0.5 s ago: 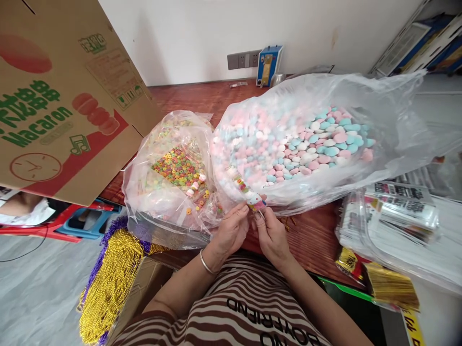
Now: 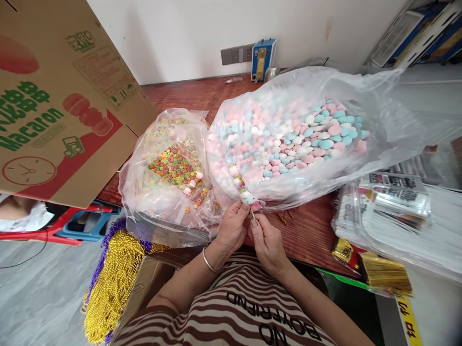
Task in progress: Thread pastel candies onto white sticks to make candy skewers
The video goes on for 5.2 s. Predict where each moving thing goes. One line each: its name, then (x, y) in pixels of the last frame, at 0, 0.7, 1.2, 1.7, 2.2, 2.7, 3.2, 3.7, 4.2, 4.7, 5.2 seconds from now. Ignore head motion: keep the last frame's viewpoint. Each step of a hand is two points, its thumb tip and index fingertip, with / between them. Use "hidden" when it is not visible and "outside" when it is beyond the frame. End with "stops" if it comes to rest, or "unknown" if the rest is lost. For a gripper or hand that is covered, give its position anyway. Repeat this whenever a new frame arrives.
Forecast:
wrapped candy skewer: (243, 189) (239, 191) (231, 192) (235, 197) (240, 195) (240, 193) (241, 191) (237, 189) (242, 194) (248, 204) (233, 186)
left hand: (252, 204)/(260, 204) (250, 209)/(256, 204) (247, 209)/(251, 208) (250, 210)/(254, 208) (252, 212)/(258, 209) (248, 210)/(254, 212) (247, 207)/(253, 207) (248, 206)/(247, 210) (256, 209)/(257, 204) (259, 221)/(261, 218) (243, 205)/(237, 206)
right hand: (254, 220)/(247, 225) (250, 219)/(247, 231) (250, 216)/(251, 203) (250, 215)/(246, 216) (252, 219)/(244, 213) (248, 222)/(241, 215) (248, 220)/(245, 227) (254, 217)/(251, 219) (256, 209)/(255, 214) (258, 220)/(252, 226) (296, 224)/(291, 223)

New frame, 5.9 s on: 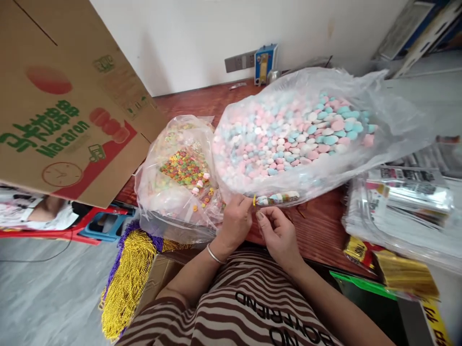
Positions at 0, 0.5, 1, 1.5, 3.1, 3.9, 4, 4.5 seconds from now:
wrapped candy skewer: (273, 200) (258, 192) (248, 183) (261, 186) (243, 225) (205, 233) (166, 242) (180, 302)
gold twist tie: (255, 202) (246, 201) (245, 201) (249, 201) (245, 219) (208, 222) hidden hidden
left hand: (247, 203)/(256, 205) (242, 203)/(246, 199) (247, 199)/(243, 203) (244, 202)/(248, 198) unknown
right hand: (258, 214)/(257, 218) (247, 205)/(249, 213) (248, 204)/(251, 199) (251, 202)/(251, 205) (248, 223)/(246, 229) (216, 226)/(211, 229) (212, 227)/(204, 221) (220, 234)/(216, 233)

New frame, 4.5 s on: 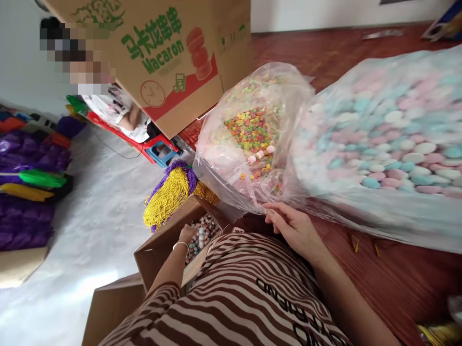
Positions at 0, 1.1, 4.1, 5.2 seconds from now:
left hand: (192, 208)/(191, 207) (175, 163)/(194, 151) (453, 201)/(379, 215) (380, 180)/(443, 230)
right hand: (269, 213)/(263, 209) (289, 184)/(258, 179) unknown

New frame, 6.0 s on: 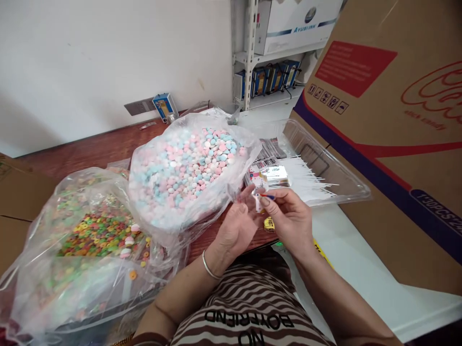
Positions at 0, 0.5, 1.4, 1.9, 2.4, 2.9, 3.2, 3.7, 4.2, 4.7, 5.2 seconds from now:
empty printed clear wrapper: (258, 198) (209, 218) hidden hidden hidden hidden hidden hidden (292, 167) stops
white stick: hidden hidden hidden hidden (218, 219) (201, 232) (184, 237) (185, 233) (203, 185) (224, 197) (224, 197)
unwrapped candy skewer: (129, 240) (129, 240) (129, 240) (129, 240) (129, 240) (130, 248) (143, 254) stops
left hand: (251, 203)/(256, 190) (215, 217)/(213, 221) (236, 213)/(238, 210) (231, 212)/(234, 211) (212, 229)/(218, 225) (114, 281)/(123, 280) (124, 281)/(123, 284) (175, 229)/(177, 225) (187, 191)/(189, 185) (201, 190)/(204, 190) (203, 190)/(203, 188)
right hand: (263, 198)/(265, 196) (218, 220)/(227, 225) (287, 195)/(284, 198) unknown

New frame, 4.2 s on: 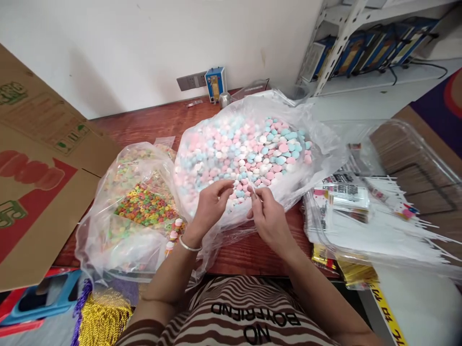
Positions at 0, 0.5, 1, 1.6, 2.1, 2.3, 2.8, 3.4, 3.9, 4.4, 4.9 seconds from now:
white stick: (253, 191) (271, 208) (270, 208) (269, 207) (270, 205) (258, 204) (242, 209) (246, 210) (242, 209) (211, 229) (196, 225)
stack of pastel candy discs: hidden hidden hidden hidden (253, 186) (246, 190) (232, 196) (237, 199) (238, 203) (212, 227) (200, 230)
left hand: (232, 193)/(235, 186) (243, 191)/(247, 192) (246, 191)/(246, 190) (250, 190)/(258, 187) (256, 189)/(254, 184) (249, 189)/(247, 184) (241, 202)/(235, 190) (244, 205)/(240, 194) (240, 208)/(242, 198) (185, 231)/(183, 217) (161, 213)/(161, 214)
right hand: (255, 200)/(250, 200) (270, 211)/(267, 217) (269, 211)/(265, 217) (269, 210)/(265, 215) (272, 214)/(266, 207) (267, 218)/(259, 202) (255, 232)/(245, 213) (256, 230)/(245, 213) (251, 227)/(242, 210) (213, 234)/(216, 235) (202, 236)/(203, 239)

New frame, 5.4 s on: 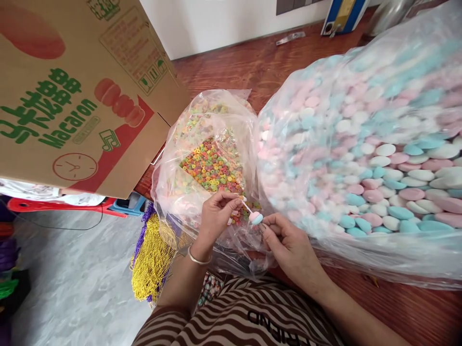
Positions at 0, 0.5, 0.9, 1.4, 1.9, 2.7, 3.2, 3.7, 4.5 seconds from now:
white stick: (250, 211) (255, 208) (256, 207) (256, 209) (254, 209) (248, 203) (282, 222) (419, 275) outside
stack of pastel candy discs: (256, 218) (259, 214) (261, 214) (260, 214) (257, 214) (253, 210) (285, 227) (423, 286) outside
small orange ring candy: (240, 198) (256, 208) (257, 207) (257, 209) (254, 208) (250, 204) (282, 219) (422, 274) outside
small yellow ring candy: hidden hidden hidden hidden (230, 178) (240, 189) (280, 215) (421, 268) outside
left hand: (242, 200)/(239, 200) (221, 175)/(226, 175) (218, 173)/(221, 172) (221, 172)/(223, 176) (227, 175)/(222, 174) (243, 192)/(238, 187) (278, 217)/(271, 210) outside/(396, 234) (417, 202)/(407, 198)
right hand: (261, 226)/(262, 232) (265, 224)/(263, 228) (268, 223)/(265, 227) (268, 226)/(264, 228) (265, 225)/(260, 227) (258, 220)/(255, 222) (290, 239)/(285, 242) (420, 295)/(401, 306) outside

